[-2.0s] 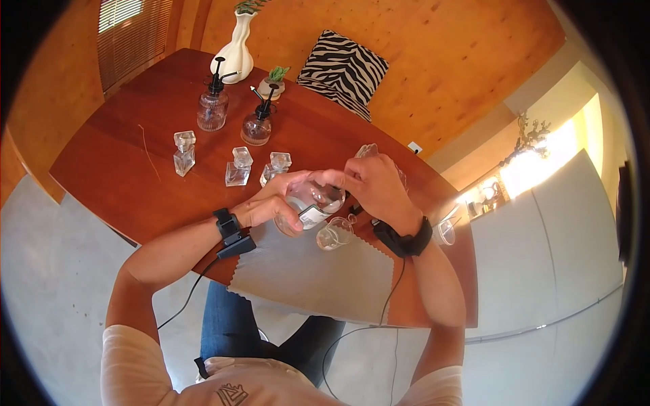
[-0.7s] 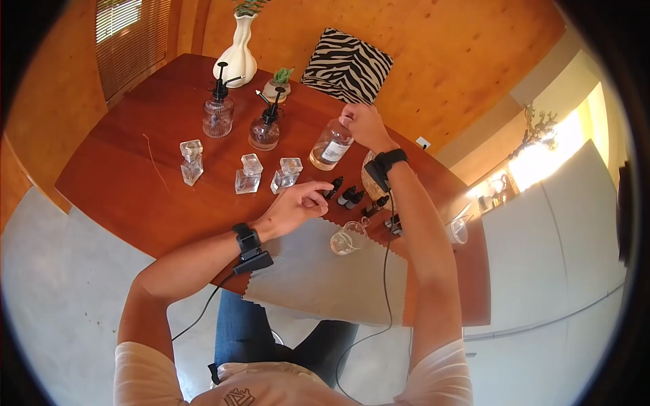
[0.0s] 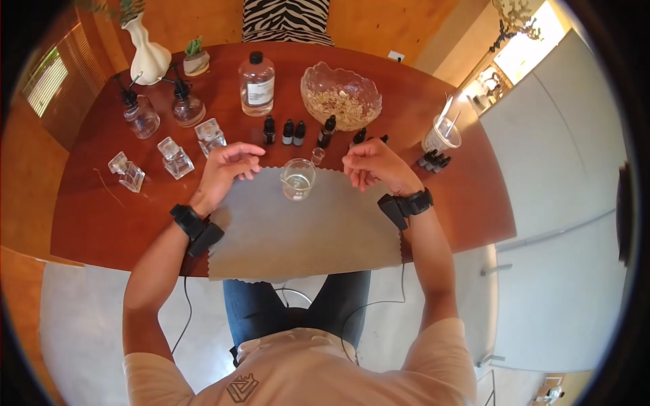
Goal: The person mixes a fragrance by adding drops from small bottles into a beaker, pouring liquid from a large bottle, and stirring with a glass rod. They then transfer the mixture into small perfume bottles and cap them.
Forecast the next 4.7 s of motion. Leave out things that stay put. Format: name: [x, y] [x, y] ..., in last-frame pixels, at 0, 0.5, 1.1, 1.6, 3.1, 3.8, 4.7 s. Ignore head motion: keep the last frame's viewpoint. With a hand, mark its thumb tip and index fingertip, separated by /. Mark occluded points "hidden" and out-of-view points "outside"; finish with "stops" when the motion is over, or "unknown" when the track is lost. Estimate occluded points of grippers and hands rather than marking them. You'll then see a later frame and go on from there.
thin glass stirring rod: hidden hidden hidden hidden [299, 167] [308, 164] [320, 171]
left hand: [253, 163]/[262, 155] [258, 163]/[266, 159] [259, 168]/[268, 161] [261, 165]/[268, 162] [283, 205]/[289, 148] [296, 199]/[302, 165] [307, 202]/[312, 170]
right hand: [345, 161]/[347, 173] [340, 178]/[343, 188] [478, 132]/[472, 123] [396, 113]/[387, 111] [305, 148]/[307, 154] [320, 155]/[314, 160] [328, 157]/[328, 163]

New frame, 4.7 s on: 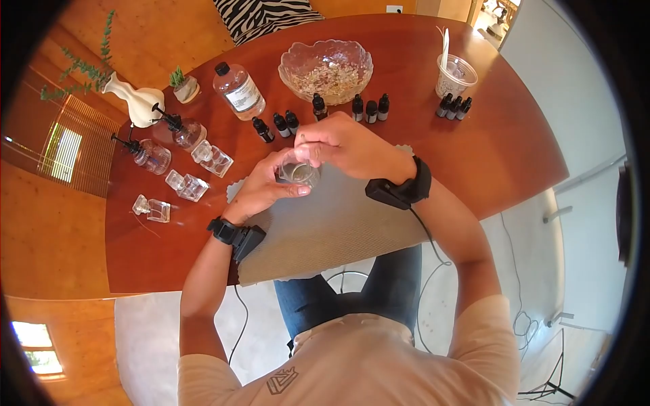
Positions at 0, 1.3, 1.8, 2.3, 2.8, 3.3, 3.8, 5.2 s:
right hand: [303, 145]/[310, 149] [298, 144]/[302, 151] [298, 153]/[300, 157] [300, 149]/[301, 153] [299, 149]/[297, 155] [297, 145]/[298, 152] [297, 148]/[297, 154] [298, 153]/[298, 158]

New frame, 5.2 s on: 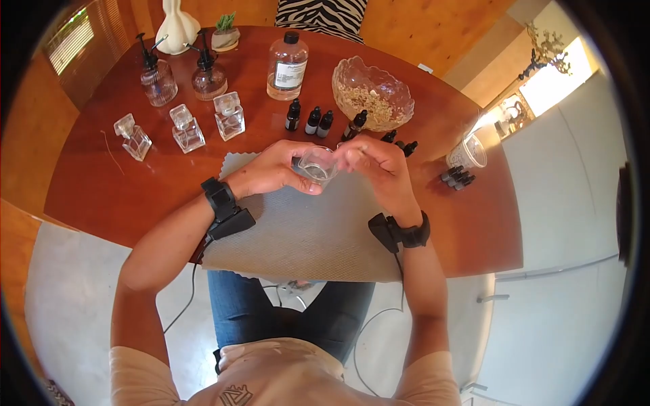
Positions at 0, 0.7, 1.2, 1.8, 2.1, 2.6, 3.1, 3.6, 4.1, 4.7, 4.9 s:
thin glass stirring rod: [334, 154] [342, 157] [344, 154] stops
right hand: [346, 155]/[338, 160] [346, 156]/[339, 158] [349, 156]/[342, 160] [350, 154]/[341, 160] [350, 155]/[341, 161] [351, 153]/[348, 160] [351, 147]/[351, 156] [351, 147]/[353, 160] [352, 148]/[353, 160] [350, 149]/[355, 158] [351, 151]/[348, 158]

